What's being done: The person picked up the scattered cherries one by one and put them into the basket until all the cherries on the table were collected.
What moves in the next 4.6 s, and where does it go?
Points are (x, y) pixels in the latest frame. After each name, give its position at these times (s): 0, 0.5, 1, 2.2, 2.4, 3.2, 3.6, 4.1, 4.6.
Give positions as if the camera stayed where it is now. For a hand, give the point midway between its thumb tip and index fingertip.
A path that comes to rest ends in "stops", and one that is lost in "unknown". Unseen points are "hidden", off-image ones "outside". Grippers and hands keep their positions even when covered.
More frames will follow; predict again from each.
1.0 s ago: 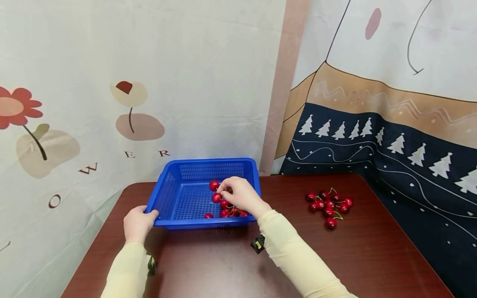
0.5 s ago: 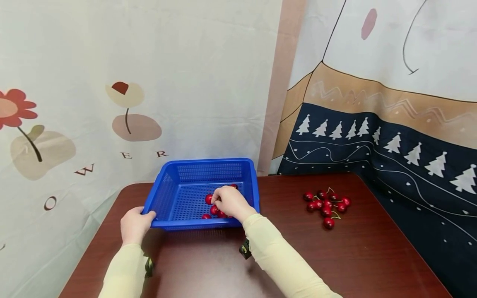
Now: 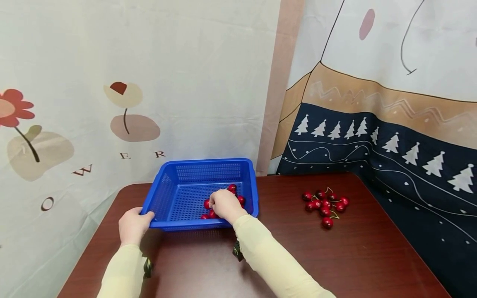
right hand: (204, 207) (204, 208) (206, 202) (260, 198) (272, 199) (316, 203) (328, 206) (331, 213) (331, 214)

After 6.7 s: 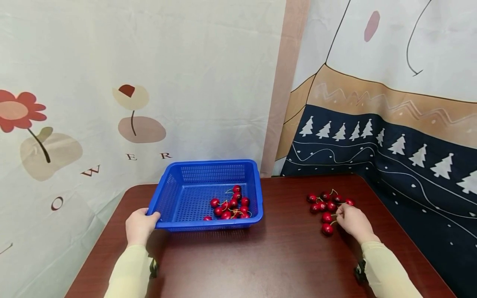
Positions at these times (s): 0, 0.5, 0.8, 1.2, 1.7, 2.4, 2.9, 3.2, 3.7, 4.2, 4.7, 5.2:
pair of red cherries: (327, 223) (317, 212) (303, 201) (274, 184) (238, 185) (212, 202) (210, 213) stops
right hand: (334, 218) (318, 203) (303, 192) (274, 177) (235, 179) (209, 197) (203, 208) (200, 209) (198, 212) (198, 210) (201, 205) (215, 200)

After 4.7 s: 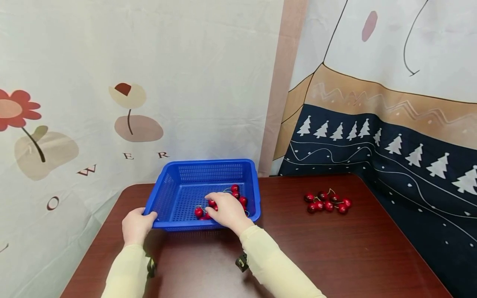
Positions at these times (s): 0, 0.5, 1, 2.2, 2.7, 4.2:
right hand: (199, 204) (213, 199) (242, 196) (330, 192) (334, 197) (336, 212)

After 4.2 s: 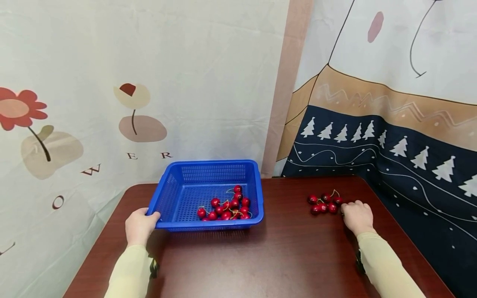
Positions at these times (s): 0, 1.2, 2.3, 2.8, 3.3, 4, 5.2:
pair of red cherries: (347, 209) hidden (335, 209) (304, 194) (261, 183) (234, 182) (232, 197)
right hand: (340, 215) (344, 214) (338, 209) (308, 193) (264, 181) (232, 177) (229, 192)

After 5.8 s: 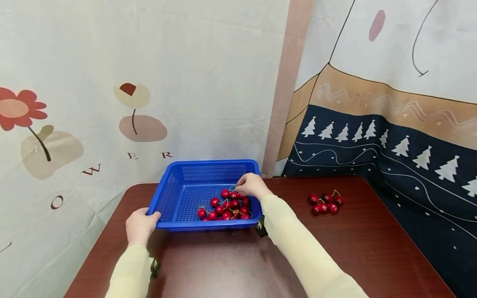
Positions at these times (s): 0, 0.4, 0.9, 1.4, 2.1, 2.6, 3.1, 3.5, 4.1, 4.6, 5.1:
right hand: (230, 189) (234, 183) (248, 178) (276, 177) (320, 180) (329, 186) (331, 189) stops

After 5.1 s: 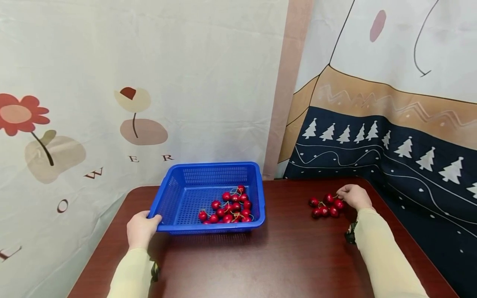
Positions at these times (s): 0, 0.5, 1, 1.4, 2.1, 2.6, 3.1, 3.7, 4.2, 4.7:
pair of red cherries: (334, 201) (326, 189) (299, 180) (271, 176) (236, 192) (233, 208) (233, 212) stops
right hand: (334, 195) (324, 181) (299, 171) (270, 167) (230, 183) (224, 201) (223, 201) (225, 194) (252, 190) (284, 189)

